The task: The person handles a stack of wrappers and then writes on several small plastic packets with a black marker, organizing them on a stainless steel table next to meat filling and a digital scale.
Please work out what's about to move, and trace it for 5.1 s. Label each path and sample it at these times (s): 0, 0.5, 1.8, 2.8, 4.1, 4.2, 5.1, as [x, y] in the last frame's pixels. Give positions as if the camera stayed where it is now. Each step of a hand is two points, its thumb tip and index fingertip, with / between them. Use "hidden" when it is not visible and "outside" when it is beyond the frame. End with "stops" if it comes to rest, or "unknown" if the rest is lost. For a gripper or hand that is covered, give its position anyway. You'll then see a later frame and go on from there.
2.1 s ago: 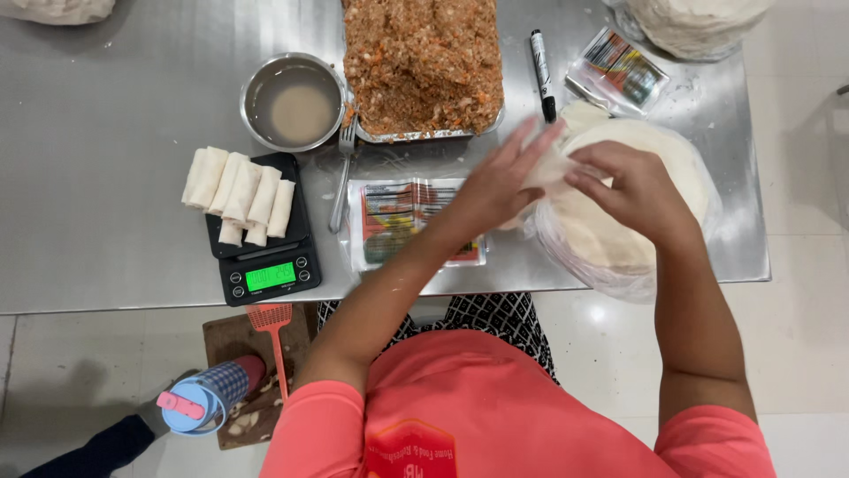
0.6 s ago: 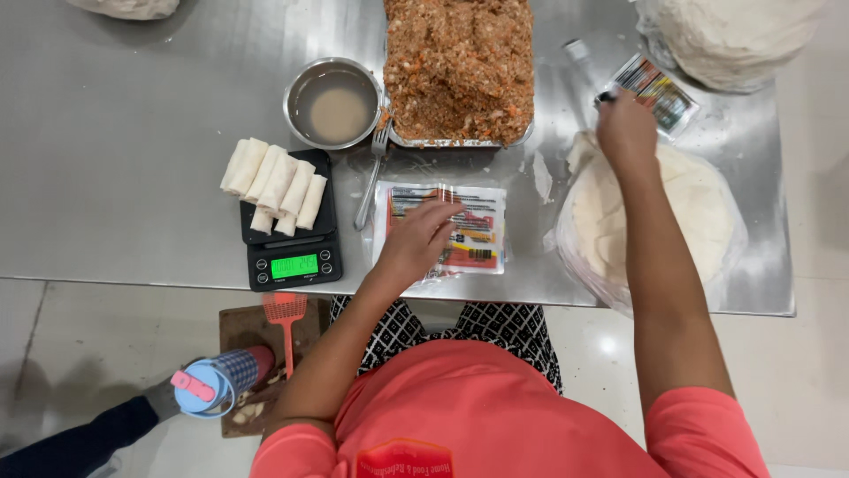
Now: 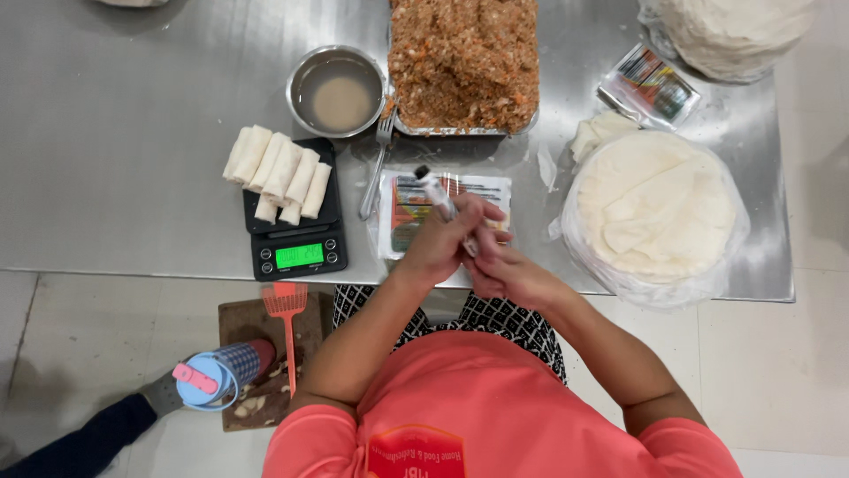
black and white marker: [446, 210] [467, 233] [405, 216] [373, 222] [372, 225] [367, 230] [425, 217]
left hand: [480, 201]/[500, 212] [438, 200]/[449, 186] [460, 213]/[455, 215] [408, 213]/[400, 231] [408, 217]/[405, 232] [406, 219]/[400, 236] [460, 221]/[449, 233]
right hand: [478, 254]/[472, 271] [474, 252]/[473, 230] [459, 232]/[449, 215] [457, 226]/[444, 209] stops

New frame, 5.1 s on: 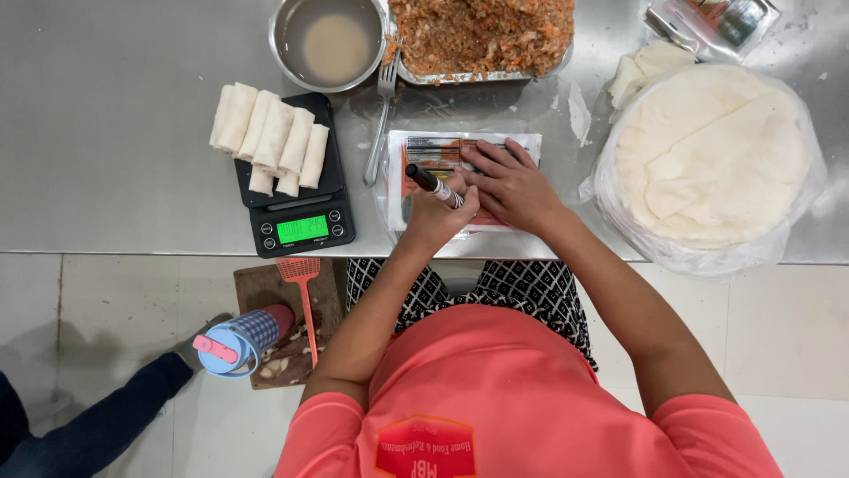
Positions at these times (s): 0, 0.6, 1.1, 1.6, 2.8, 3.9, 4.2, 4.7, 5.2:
black and white marker: [435, 186] [435, 183] [437, 179] [409, 189] [435, 180] [369, 184] [365, 181] [372, 182] [378, 194]
printed clear plastic packets: [464, 182] [464, 182] [464, 182] [464, 179] [467, 159] [466, 159] [466, 159] [465, 158] [460, 170]
left hand: [475, 190]/[463, 203] [473, 186]/[463, 201] [477, 185]/[465, 198] [471, 191]/[460, 209] [475, 187]/[466, 197] [409, 176]/[406, 191] [407, 174]/[405, 191] [416, 180]/[412, 193] [420, 194]/[417, 203]
right hand: [473, 192]/[455, 172] [472, 191]/[454, 171] [488, 176]/[474, 155] [498, 194]/[496, 189] [512, 146]/[510, 158] [512, 146]/[510, 156] [512, 147]/[510, 157] [512, 148]/[509, 156] [504, 201]/[498, 197]

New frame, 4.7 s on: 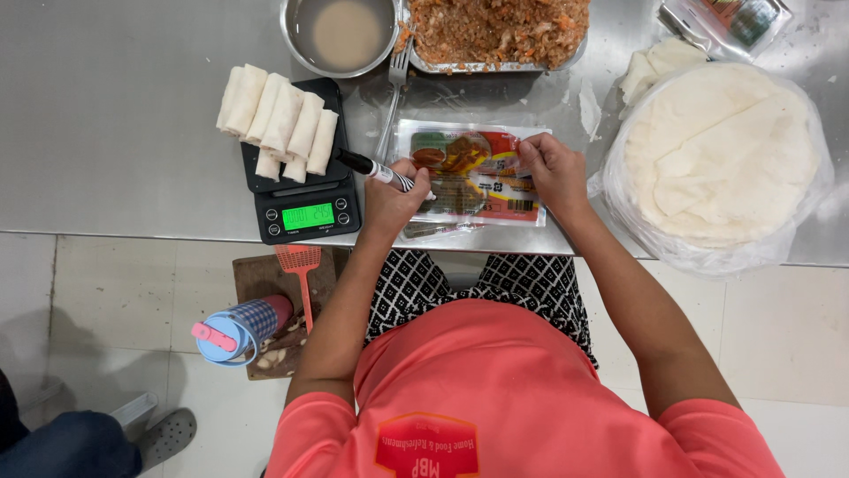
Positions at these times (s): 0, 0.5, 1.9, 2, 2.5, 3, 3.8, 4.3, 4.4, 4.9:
black and white marker: [381, 173] [385, 186] [442, 175] [445, 178] [444, 174] [437, 170] [378, 173] [382, 172] [383, 174] [377, 185]
printed clear plastic packets: [474, 153] [469, 164] [483, 124] [482, 123] [481, 121] stops
left hand: [425, 172]/[420, 186] [428, 186]/[424, 195] [481, 184]/[470, 197] [483, 185]/[471, 196] [481, 184]/[470, 194] [489, 186]/[476, 194] [424, 170]/[419, 185] [427, 175]/[422, 187] [429, 173]/[425, 187] [425, 184]/[422, 199]
right hand: [522, 143]/[518, 151] [513, 196]/[507, 191] [529, 142]/[524, 152] [531, 142]/[526, 151] [532, 140]/[527, 149] [530, 140]/[525, 151] [533, 140]/[526, 152] [534, 140]/[527, 150] [534, 141]/[527, 150] [528, 166]/[527, 161]

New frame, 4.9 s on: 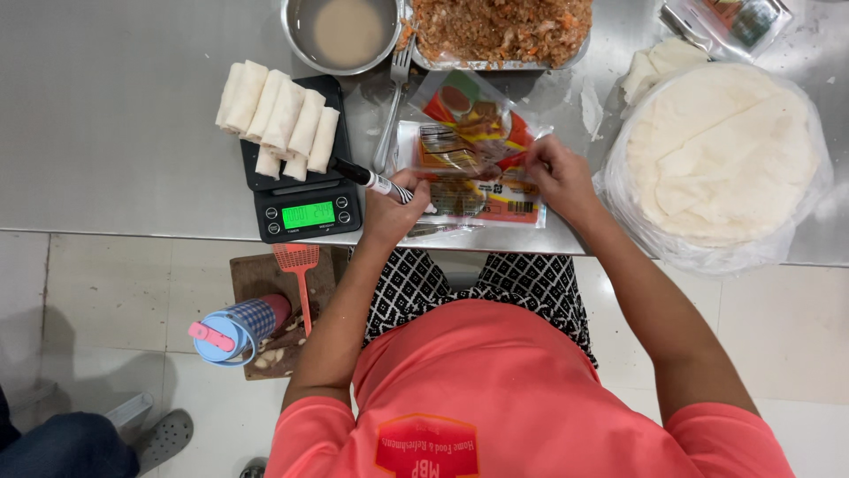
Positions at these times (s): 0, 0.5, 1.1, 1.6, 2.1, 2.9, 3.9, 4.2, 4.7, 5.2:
black and white marker: [378, 183] [372, 203] [462, 266] [447, 238] [385, 214] [432, 175] [444, 178] [448, 178] [371, 173] [375, 174]
printed clear plastic packets: [478, 117] [474, 152] [470, 135] [478, 119] [542, 91] [664, 38] stops
left hand: [426, 183]/[423, 198] [441, 205]/[435, 218] [523, 250]/[498, 264] [516, 242]/[502, 250] [455, 211]/[445, 222] [481, 180]/[469, 195] [486, 183]/[475, 195] [490, 185]/[478, 196] [417, 171]/[412, 187] [422, 171]/[417, 187]
right hand: [529, 164]/[528, 160] [514, 199]/[518, 192] [508, 167]/[513, 175] [524, 137]/[522, 153] [639, 55]/[647, 31] [484, 187]/[469, 163] stops

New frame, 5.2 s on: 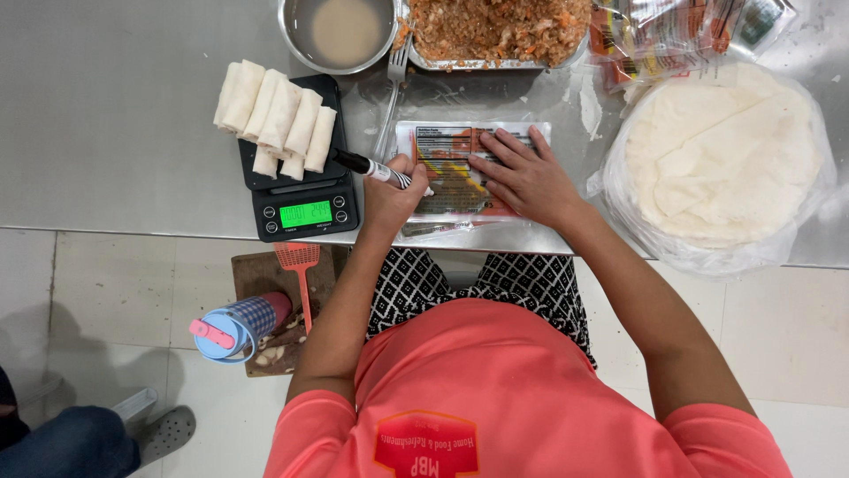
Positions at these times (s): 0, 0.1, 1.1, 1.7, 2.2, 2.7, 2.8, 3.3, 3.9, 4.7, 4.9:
black and white marker: [375, 170] [375, 171] [376, 178] [431, 184] [445, 178] [446, 175] [447, 175] [368, 165] [379, 170] [382, 180] [389, 184]
printed clear plastic packets: [472, 171] [472, 171] [472, 171] [477, 164] [482, 157] stops
left hand: [422, 167]/[417, 183] [422, 169]/[417, 185] [424, 180]/[421, 195] [494, 190]/[477, 204] [485, 181]/[472, 196] [488, 182]/[477, 192] [489, 182]/[479, 190] [419, 162]/[416, 180] [423, 165]/[420, 182] [430, 183]/[425, 195] [428, 182]/[423, 199]
right hand: [485, 183]/[469, 160] [486, 183]/[469, 160] [507, 207]/[492, 182] [515, 154]/[511, 159] [525, 145]/[517, 151] [524, 145]/[515, 152] [525, 144]/[517, 150] [525, 144]/[517, 150] [527, 142]/[518, 150] [523, 152]/[526, 139] [522, 175]/[520, 173]

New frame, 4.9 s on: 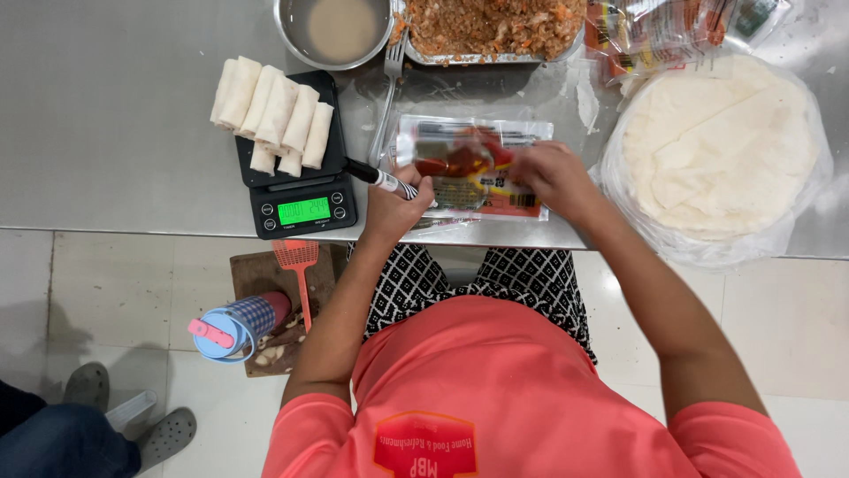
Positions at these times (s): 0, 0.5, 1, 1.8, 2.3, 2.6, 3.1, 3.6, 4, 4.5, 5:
black and white marker: [386, 182] [389, 191] [441, 171] [441, 169] [431, 161] [370, 167] [379, 172] [382, 171] [369, 172] [376, 179] [439, 176]
printed clear plastic packets: [474, 151] [474, 161] [481, 139] [479, 136] [480, 134] [479, 135] [478, 136] [479, 135] [480, 136] [477, 147] [481, 139]
left hand: [425, 179]/[420, 197] [455, 195]/[446, 209] [488, 176]/[478, 191] [482, 177]/[474, 189] [486, 174]/[481, 186] [420, 167]/[417, 181] [423, 165]/[419, 181] [425, 170]/[421, 183] [425, 172]/[420, 187] [425, 180]/[422, 191] [489, 183]/[479, 195]
right hand: [518, 171]/[516, 169] [514, 192]/[520, 190] [529, 138]/[525, 147] [529, 139]/[523, 144] [529, 138]/[523, 144] [530, 138]/[523, 143] [531, 136]/[524, 143] [531, 136]/[524, 144] [530, 149]/[524, 141] [520, 215]/[512, 189] [531, 153]/[527, 148]

